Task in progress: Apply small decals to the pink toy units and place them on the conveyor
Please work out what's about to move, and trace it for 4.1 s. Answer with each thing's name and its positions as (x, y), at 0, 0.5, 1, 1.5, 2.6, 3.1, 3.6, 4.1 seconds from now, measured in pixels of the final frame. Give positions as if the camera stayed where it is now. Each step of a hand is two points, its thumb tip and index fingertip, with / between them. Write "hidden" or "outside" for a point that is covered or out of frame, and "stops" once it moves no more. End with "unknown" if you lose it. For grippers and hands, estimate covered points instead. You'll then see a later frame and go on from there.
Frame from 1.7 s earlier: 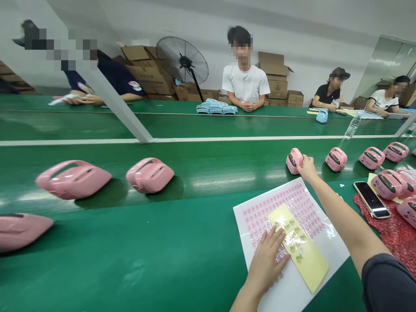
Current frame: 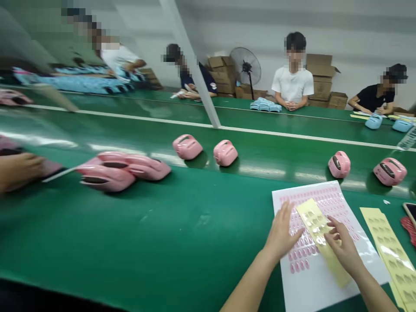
pink toy unit with handle: (225, 153) (224, 154) (269, 168) (323, 225) (319, 239) (315, 238) (313, 238) (291, 241)
small silver decal: hidden hidden hidden hidden (318, 232) (318, 233) (313, 239) hidden
left hand: (300, 228)/(293, 203) (213, 147)/(218, 150) (277, 186)/(274, 190) (280, 228)/(291, 216) unknown
right hand: (325, 232)/(325, 219) (312, 239)/(315, 221) (315, 227)/(325, 210) (335, 219)/(340, 204) (320, 228)/(320, 231) (320, 230)/(321, 234) (332, 232)/(329, 234) (329, 227)/(325, 227)

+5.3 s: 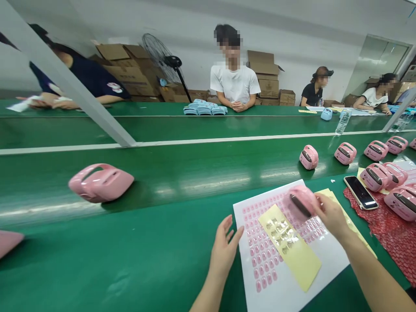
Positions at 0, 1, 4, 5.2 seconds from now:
pink toy unit with handle: (304, 204) (344, 191) stops
white sheet of pink decals: (286, 249) (288, 259) (281, 268) (284, 263)
left hand: (247, 225)/(236, 217) (245, 220)/(234, 207) (283, 231)/(267, 220) (261, 207)/(254, 209)
right hand: (311, 202)/(310, 199) (303, 194)/(305, 192) (304, 207)/(300, 211) (297, 207)/(301, 202)

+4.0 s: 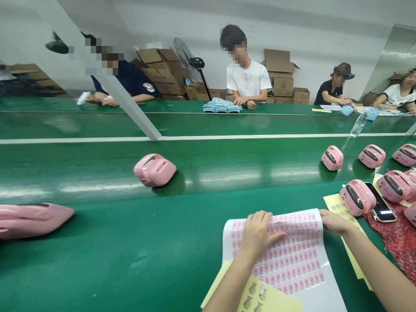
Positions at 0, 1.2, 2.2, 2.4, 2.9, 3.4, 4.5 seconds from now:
pink toy unit with handle: (358, 198) (358, 198) (356, 196) (336, 212) (282, 234) (271, 226) (272, 229)
white sheet of pink decals: (283, 273) (287, 267) (292, 271) stops
yellow decal sheet: (252, 300) (252, 300) (278, 280) (289, 257) (295, 255) stops
left hand: (288, 233)/(272, 219) (268, 205)/(261, 207) (295, 301)/(289, 256) (299, 270)/(297, 232) (259, 249)/(279, 220) (248, 229)/(265, 212) (252, 234)/(276, 216)
right hand: (311, 211)/(307, 213) (304, 209)/(308, 204) (370, 190)/(367, 186) (349, 195)/(343, 194) (303, 206)/(300, 198) (315, 197)/(312, 198) (288, 227)/(286, 233)

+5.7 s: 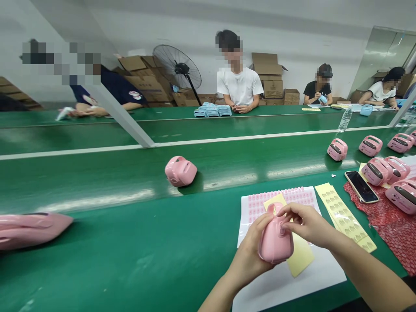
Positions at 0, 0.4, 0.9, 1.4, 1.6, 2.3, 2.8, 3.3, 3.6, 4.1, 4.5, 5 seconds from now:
pink toy unit with handle: (276, 237) (275, 237) (278, 241) (289, 195) (296, 157) (307, 156) stops
pink toy unit with handle: (181, 172) (181, 172) (181, 172) (181, 172) (181, 172) (181, 172) (181, 172) (181, 172) (181, 172) (200, 160) (260, 185) (284, 229)
left hand: (280, 256)/(274, 218) (280, 258)/(274, 218) (279, 260)/(275, 223) (276, 242)/(268, 213) (268, 226)/(266, 212) (281, 211)/(274, 197) (284, 207)/(276, 192) (286, 216)/(275, 199) (226, 182)/(215, 175) (208, 163)/(209, 169) (273, 213)/(279, 212) (254, 222)/(282, 213)
right hand: (285, 226)/(277, 219) (286, 226)/(275, 226) (278, 236)/(279, 201) (300, 187)/(304, 191) (304, 163)/(306, 167) (280, 206)/(282, 193) (283, 201)/(286, 187) (286, 202)/(289, 191) (289, 202)/(292, 191) (290, 201)/(291, 191) (284, 198)/(283, 183) (293, 213)/(284, 198)

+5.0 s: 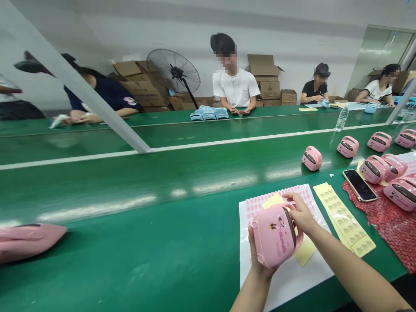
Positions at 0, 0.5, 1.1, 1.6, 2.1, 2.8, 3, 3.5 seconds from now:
pink toy unit with handle: (276, 234) (268, 216) (269, 216) (269, 216) (272, 213) stops
left hand: (251, 225)/(280, 214) (255, 211)/(267, 205) (262, 217)/(270, 207) (258, 216)/(272, 205) (265, 207)/(274, 203) (267, 205)/(274, 201) stops
right hand: (291, 214)/(282, 200) (298, 217)/(294, 212) (299, 219)/(298, 222) (298, 220)/(295, 222) (297, 218)/(296, 221) (297, 227)/(295, 229) (297, 218)/(296, 220) (298, 220)/(294, 222)

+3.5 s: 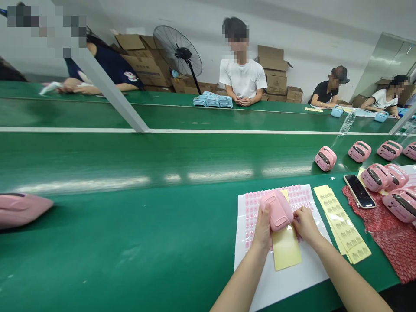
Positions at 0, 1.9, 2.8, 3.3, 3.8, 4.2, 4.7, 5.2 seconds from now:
pink toy unit with handle: (277, 211) (274, 211) (268, 212) (273, 217) (274, 218) (275, 220) (288, 224) (288, 223)
small silver decal: hidden hidden hidden hidden (294, 221) (306, 215) (292, 221) (292, 224)
left hand: (271, 202)/(274, 199) (266, 203)/(273, 199) (252, 202)/(265, 197) (263, 202)/(270, 202) (263, 202)/(275, 203) (266, 203)/(278, 204) (282, 210)/(279, 201) (282, 209)/(277, 201)

